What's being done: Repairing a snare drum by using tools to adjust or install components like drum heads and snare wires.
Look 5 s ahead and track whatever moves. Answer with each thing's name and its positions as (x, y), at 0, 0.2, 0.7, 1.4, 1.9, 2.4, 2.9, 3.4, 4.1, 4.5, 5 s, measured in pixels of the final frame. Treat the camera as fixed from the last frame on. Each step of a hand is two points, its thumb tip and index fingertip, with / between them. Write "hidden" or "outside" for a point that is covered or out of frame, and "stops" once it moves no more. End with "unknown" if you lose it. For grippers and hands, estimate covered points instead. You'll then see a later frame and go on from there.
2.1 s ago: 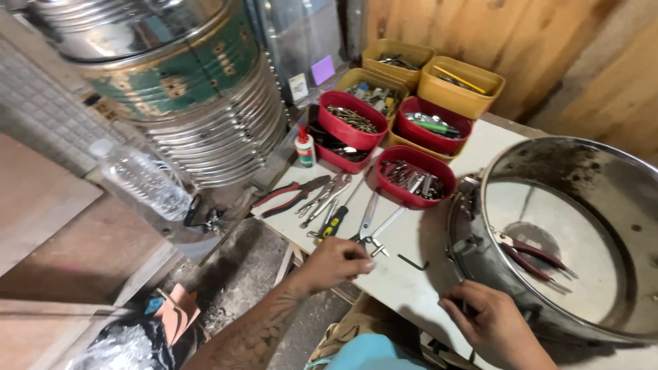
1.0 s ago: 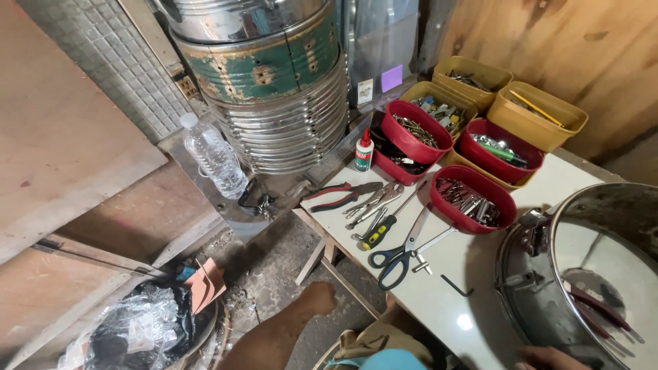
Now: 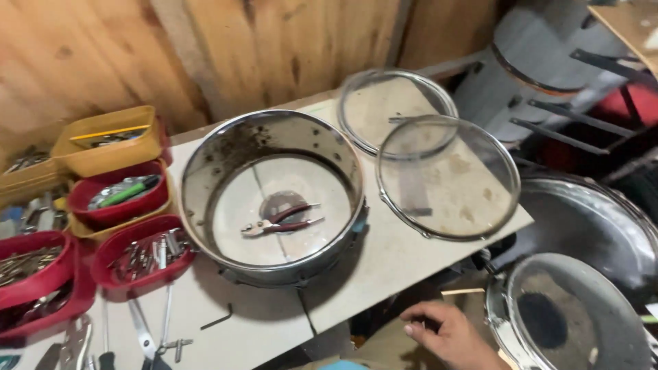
right hand: (408, 327)/(403, 320) (440, 306)/(436, 295) (557, 349)/(563, 330) outside outside/(632, 352) (564, 323)/(558, 303) (617, 286)/(614, 268) outside outside outside unknown

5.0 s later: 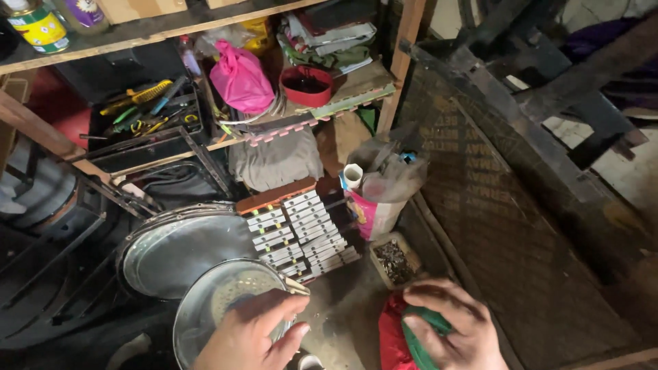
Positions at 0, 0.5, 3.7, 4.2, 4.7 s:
clear plastic sheet offcut: hidden hidden (410, 180) (405, 170) (374, 141)
right hand: (409, 319)/(407, 299) (423, 329)/(420, 313) (361, 169)/(365, 169) (387, 159)/(390, 163) (413, 122)/(403, 113)

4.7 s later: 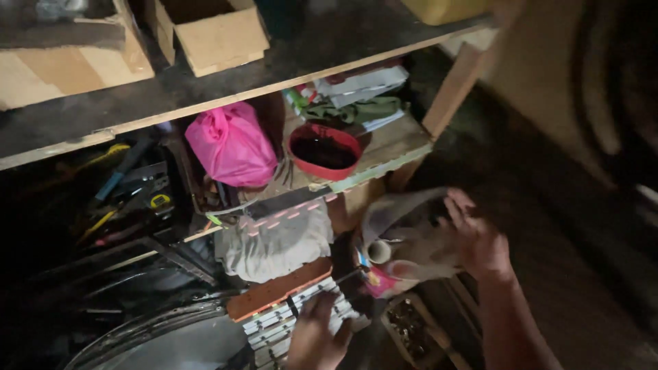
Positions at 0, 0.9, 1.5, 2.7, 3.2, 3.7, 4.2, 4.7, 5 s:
clear plastic sheet offcut: (422, 234) (330, 329) outside outside hidden hidden hidden hidden hidden
left hand: (351, 321)/(340, 292) outside outside unknown
right hand: (480, 218)/(460, 200) outside outside outside outside unknown

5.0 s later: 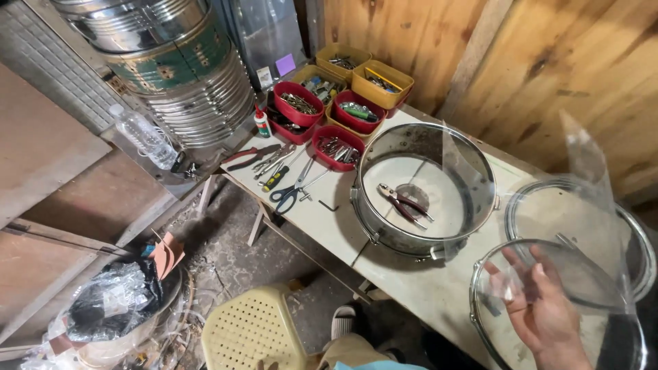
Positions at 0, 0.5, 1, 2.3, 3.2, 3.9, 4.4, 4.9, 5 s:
dark-handled scissors: (296, 187) (296, 187) (298, 181) (287, 178) (286, 186) (293, 189) (366, 188) (411, 196) (418, 203)
clear plastic sheet offcut: (540, 242) (532, 231) (548, 224) (585, 238) (573, 233) (601, 219) (640, 220) outside outside
left hand: (283, 360)/(285, 345) (283, 226)/(284, 221) (280, 204)/(280, 200) (274, 195)/(275, 200) (278, 210)/(269, 211) (282, 211)/(273, 216) (358, 220)/(358, 211) (398, 240)/(393, 232) (402, 246)/(398, 237)
right hand: (538, 264)/(532, 250) (550, 245)/(516, 235) (533, 241)/(502, 221) (576, 258)/(543, 239) (562, 249)/(533, 234) (554, 235)/(534, 217) (578, 222)/(564, 201) (607, 252)/(596, 227) (612, 257)/(602, 231)

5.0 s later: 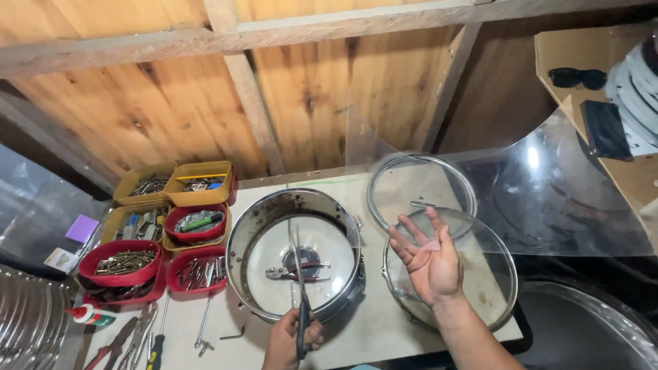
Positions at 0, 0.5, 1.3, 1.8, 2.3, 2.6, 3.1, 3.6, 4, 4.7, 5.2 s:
dark-handled scissors: (302, 291) (335, 296) (323, 291) (330, 294) (304, 300) (246, 345) outside outside outside outside outside
clear plastic sheet offcut: (493, 200) (492, 206) (485, 205) (450, 249) (421, 227) (370, 186) (325, 211) (316, 239) (321, 231) (318, 226) (312, 255)
left hand: (321, 328)/(314, 318) (351, 330)/(341, 317) (338, 323)/(330, 313) (344, 327)/(333, 320) (319, 334)/(311, 328) (273, 369)/(265, 369) outside outside outside outside outside
right hand: (445, 225)/(427, 210) (454, 226)/(438, 211) (450, 225)/(433, 214) (464, 228)/(449, 230) (436, 224)/(426, 232) (383, 218)/(378, 226) (348, 224)/(350, 235) (341, 244)/(342, 256) (350, 240)/(352, 251) (351, 238)/(351, 249) (338, 247)/(341, 257)

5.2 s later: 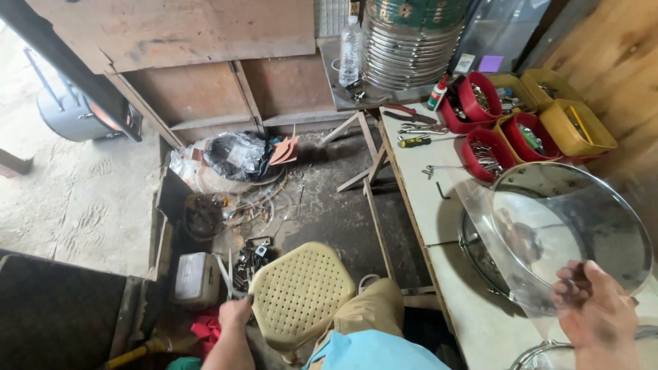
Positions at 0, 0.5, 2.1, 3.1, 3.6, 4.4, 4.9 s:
dark-handled scissors: (231, 289) (253, 315) (206, 334) (227, 181) (229, 169) (216, 110) (207, 105)
clear plastic sheet offcut: (565, 236) (547, 226) (507, 178) (358, 53) (320, 57) (296, 52) (284, 49)
pale yellow plastic stool: (300, 291) (302, 291) (290, 322) hidden hidden hidden hidden
left hand: (254, 293)/(241, 308) (274, 318)/(263, 336) (228, 332)/(211, 358) (243, 187)/(240, 196) (247, 170)/(246, 177) (230, 121)/(220, 127) (219, 115)/(213, 121)
right hand: (590, 264)/(571, 270) (600, 257)/(588, 261) (505, 194)/(508, 200) (354, 74)/(351, 83) (309, 53)/(308, 62) (288, 46)/(287, 55) (278, 44)/(278, 54)

